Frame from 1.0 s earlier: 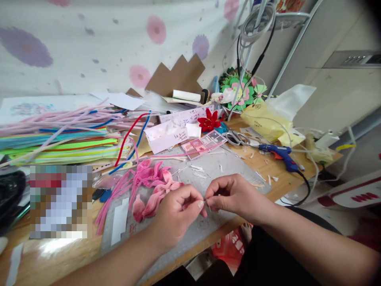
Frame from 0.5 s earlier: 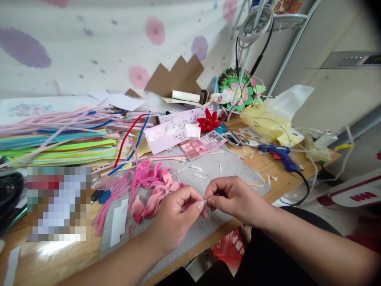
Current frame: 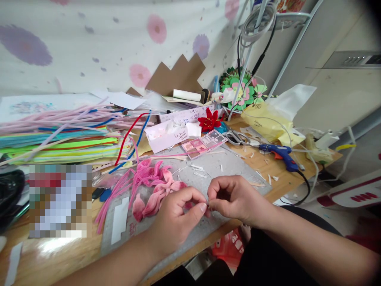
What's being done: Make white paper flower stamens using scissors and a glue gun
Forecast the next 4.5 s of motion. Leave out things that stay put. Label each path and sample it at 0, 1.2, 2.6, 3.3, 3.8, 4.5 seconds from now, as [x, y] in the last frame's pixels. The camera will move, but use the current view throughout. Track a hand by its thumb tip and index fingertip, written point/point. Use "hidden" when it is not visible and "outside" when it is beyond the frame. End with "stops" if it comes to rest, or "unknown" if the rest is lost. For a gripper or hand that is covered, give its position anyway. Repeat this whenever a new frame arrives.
small rolled white paper stamen: [208, 206] [206, 205] [206, 201] [203, 200] [204, 201] [201, 190]
left hand: [204, 205]/[208, 213] [201, 204]/[204, 215] [202, 200]/[203, 210] [199, 203]/[200, 212] [200, 202]/[202, 211] [199, 192]/[198, 202]
right hand: [208, 205]/[212, 206] [205, 202]/[208, 206] [207, 203]/[208, 203] [206, 200]/[206, 205] [209, 199]/[208, 205] [279, 150]/[274, 150]

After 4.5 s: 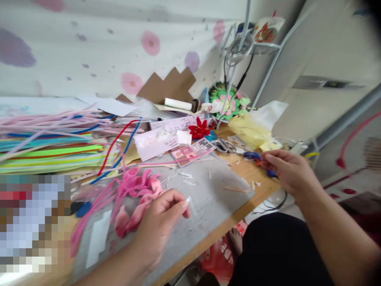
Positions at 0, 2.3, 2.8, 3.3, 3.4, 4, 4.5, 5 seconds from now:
small rolled white paper stamen: [189, 199] [181, 194] [181, 198] [177, 192] [177, 191] [163, 173] [177, 191] [191, 211]
large silver scissors: [224, 145] hidden hidden [221, 224] [223, 215] [231, 189] [233, 153] [226, 152]
left hand: [187, 202]/[186, 212] [182, 196]/[179, 203] [184, 199]/[179, 205] [178, 193]/[176, 200] [178, 192]/[177, 199] [161, 178]/[162, 180] [178, 189]/[176, 197] [193, 213]/[191, 218]

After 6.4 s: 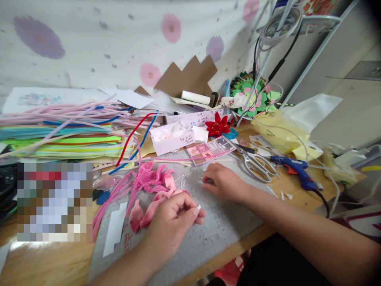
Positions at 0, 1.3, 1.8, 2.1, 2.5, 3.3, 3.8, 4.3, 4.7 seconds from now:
small rolled white paper stamen: [199, 207] [195, 201] [191, 196] [192, 197] [196, 201] [198, 204] [198, 206] [202, 211] [204, 216]
blue hot glue gun: [296, 168] [296, 168] [296, 168] [296, 168] [296, 168] [326, 179] [271, 229] [272, 225] [268, 224]
thin white paper strip: [203, 183] [202, 201] [203, 202] [204, 202] [209, 212] [211, 220] hidden hidden hidden
left hand: [199, 208]/[198, 215] [194, 201]/[195, 206] [191, 197]/[191, 203] [192, 198]/[192, 203] [196, 201]/[196, 208] [197, 203]/[198, 210] [196, 207]/[200, 212] [201, 215]/[203, 216] [202, 218]/[204, 218]
right hand: [204, 186]/[205, 185] [209, 201]/[212, 206] [219, 181]/[220, 185] [222, 181]/[214, 178] [274, 171]/[271, 172] [304, 193]/[294, 187] [251, 240]/[247, 232] [254, 245]/[245, 222] [255, 249]/[255, 248]

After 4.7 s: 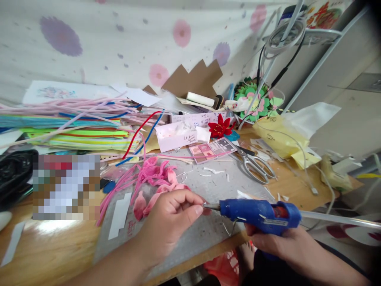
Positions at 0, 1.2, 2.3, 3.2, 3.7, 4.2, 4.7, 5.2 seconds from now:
small rolled white paper stamen: [204, 205] [205, 205] [200, 196] [195, 196] [193, 188] [194, 189] [198, 196] [199, 201]
blue hot glue gun: [262, 216] [265, 215] [295, 165] [297, 172] stops
thin white paper strip: hidden [208, 221] [205, 211] [199, 204] [195, 193] [195, 193] [200, 201] [201, 207]
left hand: [202, 206]/[204, 207] [205, 206]/[206, 213] [205, 197]/[204, 202] [195, 193]/[195, 198] [191, 191]/[192, 195] [192, 192]/[194, 197] [195, 196]/[197, 205] [195, 201]/[196, 210]
right hand: [249, 238]/[249, 238] [252, 235]/[252, 237] [295, 167]/[302, 172] [203, 201]/[202, 207] [194, 194]/[197, 198] [195, 195]/[200, 198] [201, 191]/[200, 197] [200, 197]/[202, 203]

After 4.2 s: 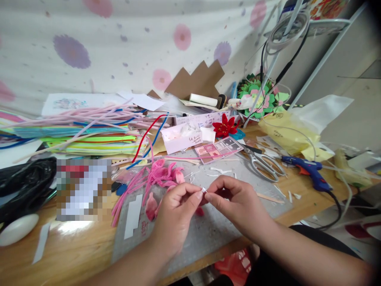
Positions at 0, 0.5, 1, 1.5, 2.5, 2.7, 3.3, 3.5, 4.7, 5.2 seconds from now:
small rolled white paper stamen: [204, 190] [208, 196] [209, 201] [209, 202] [210, 203] [211, 203] [210, 201] [209, 201] [212, 211] [211, 212]
thin white paper strip: [205, 194] [211, 201] [212, 207] [212, 208] [216, 214] [216, 213] [216, 212] [216, 212] [217, 225] [213, 223]
left hand: [202, 192]/[204, 197] [205, 197]/[208, 205] [205, 201]/[207, 210] [206, 202]/[207, 211] [210, 204]/[212, 212] [210, 203]/[212, 211] [210, 201]/[211, 211] [209, 201]/[211, 211] [210, 212]/[210, 219] [205, 211]/[209, 220]
right hand: [206, 195]/[210, 198] [211, 192]/[210, 197] [210, 198]/[212, 203] [212, 197]/[213, 206] [228, 180]/[229, 189] [237, 175]/[241, 187] [247, 184]/[248, 194] [244, 187]/[246, 195] [213, 216]/[214, 209] [209, 215]/[213, 209]

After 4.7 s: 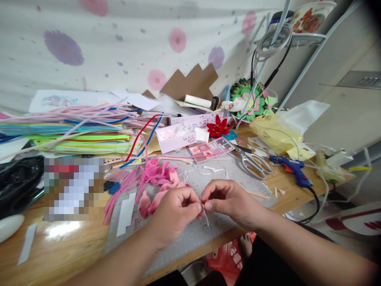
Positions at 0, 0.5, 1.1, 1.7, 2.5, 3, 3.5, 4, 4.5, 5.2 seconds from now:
small rolled white paper stamen: [202, 205] [201, 206] [200, 203] [198, 201] [200, 200] [192, 193] [192, 190] [195, 192] [196, 193] [197, 198]
left hand: [200, 206]/[200, 213] [196, 206]/[200, 214] [196, 205]/[199, 213] [192, 202]/[193, 211] [196, 200]/[197, 208] [191, 195]/[194, 202] [192, 192]/[196, 198] [193, 195]/[199, 200] [194, 195]/[197, 202] [194, 201]/[200, 207]
right hand: [203, 209]/[204, 203] [200, 209]/[203, 204] [205, 205]/[202, 206] [203, 203]/[198, 208] [206, 199]/[201, 205] [203, 206]/[191, 197] [203, 206]/[192, 193] [208, 201]/[192, 195] [205, 200]/[194, 200] [204, 197]/[200, 203]

